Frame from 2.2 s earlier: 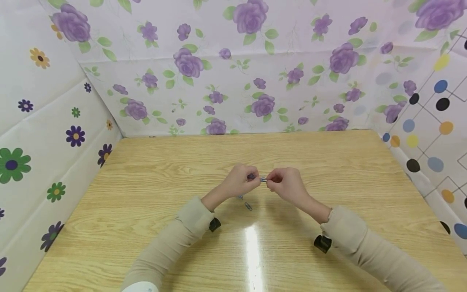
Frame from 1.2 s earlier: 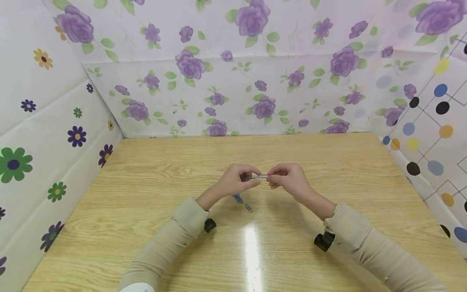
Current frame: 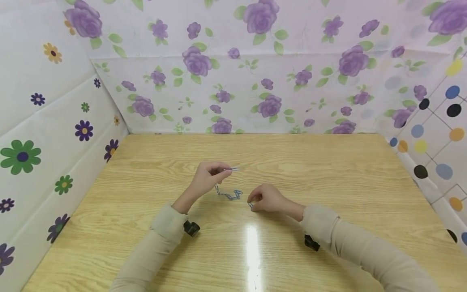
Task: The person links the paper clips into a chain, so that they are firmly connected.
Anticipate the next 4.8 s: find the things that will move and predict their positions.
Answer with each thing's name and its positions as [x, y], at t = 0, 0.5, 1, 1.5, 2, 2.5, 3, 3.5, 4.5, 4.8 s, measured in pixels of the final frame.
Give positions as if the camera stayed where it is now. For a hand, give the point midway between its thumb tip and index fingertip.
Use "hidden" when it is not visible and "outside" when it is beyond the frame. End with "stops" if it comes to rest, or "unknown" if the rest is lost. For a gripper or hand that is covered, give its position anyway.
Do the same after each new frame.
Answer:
blue and white paper clip chain: [226, 191] [227, 194] [230, 196] [234, 196] [245, 188] [242, 189] [242, 187] [236, 196] [228, 204] [227, 204]
single striped paper clip: [251, 205] [254, 196] [258, 186] [253, 185] [251, 184] [251, 185] [249, 186] [252, 187] [233, 198] [229, 198]
left hand: [228, 171] [226, 178] [233, 184] [238, 187] [241, 189] [242, 188] [238, 187] [239, 188] [229, 198] [225, 199]
right hand: [247, 204] [249, 202] [256, 185] [253, 183] [250, 182] [250, 182] [249, 185] [252, 185] [238, 188] [237, 191]

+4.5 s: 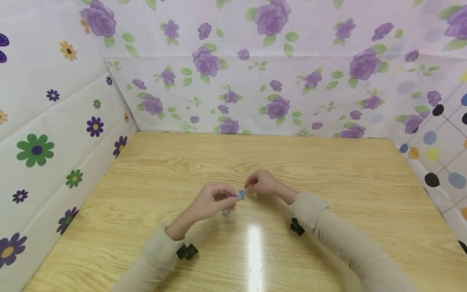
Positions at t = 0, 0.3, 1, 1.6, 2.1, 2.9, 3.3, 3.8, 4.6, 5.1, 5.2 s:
blue and white paper clip chain: [233, 204] [232, 204] [242, 203] [260, 207] [265, 208] [272, 203] [274, 203] [272, 202] [271, 209] stops
single striped paper clip: [238, 199] [234, 198] [239, 189] [263, 190] [268, 186] [274, 186] stops
left hand: [234, 198] [230, 199] [235, 192] [256, 190] [262, 187] [267, 186] [267, 184] [269, 188] stops
right hand: [243, 188] [242, 192] [261, 185] [275, 185] [274, 186] [276, 186] [278, 187] [277, 189] [274, 189] [271, 187] [271, 186]

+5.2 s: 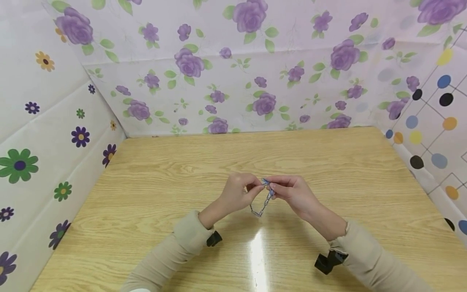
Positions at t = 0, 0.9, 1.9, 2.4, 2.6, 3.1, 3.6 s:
blue and white paper clip chain: [261, 203] [260, 199] [264, 180] stops
single striped paper clip: [265, 182] [261, 176] [262, 161] [261, 166] [262, 167] [260, 169] [258, 168]
left hand: [258, 186] [249, 182] [253, 165] [252, 168] stops
right hand: [262, 182] [261, 177] [265, 162] [266, 166] [266, 168] [271, 168] [278, 171]

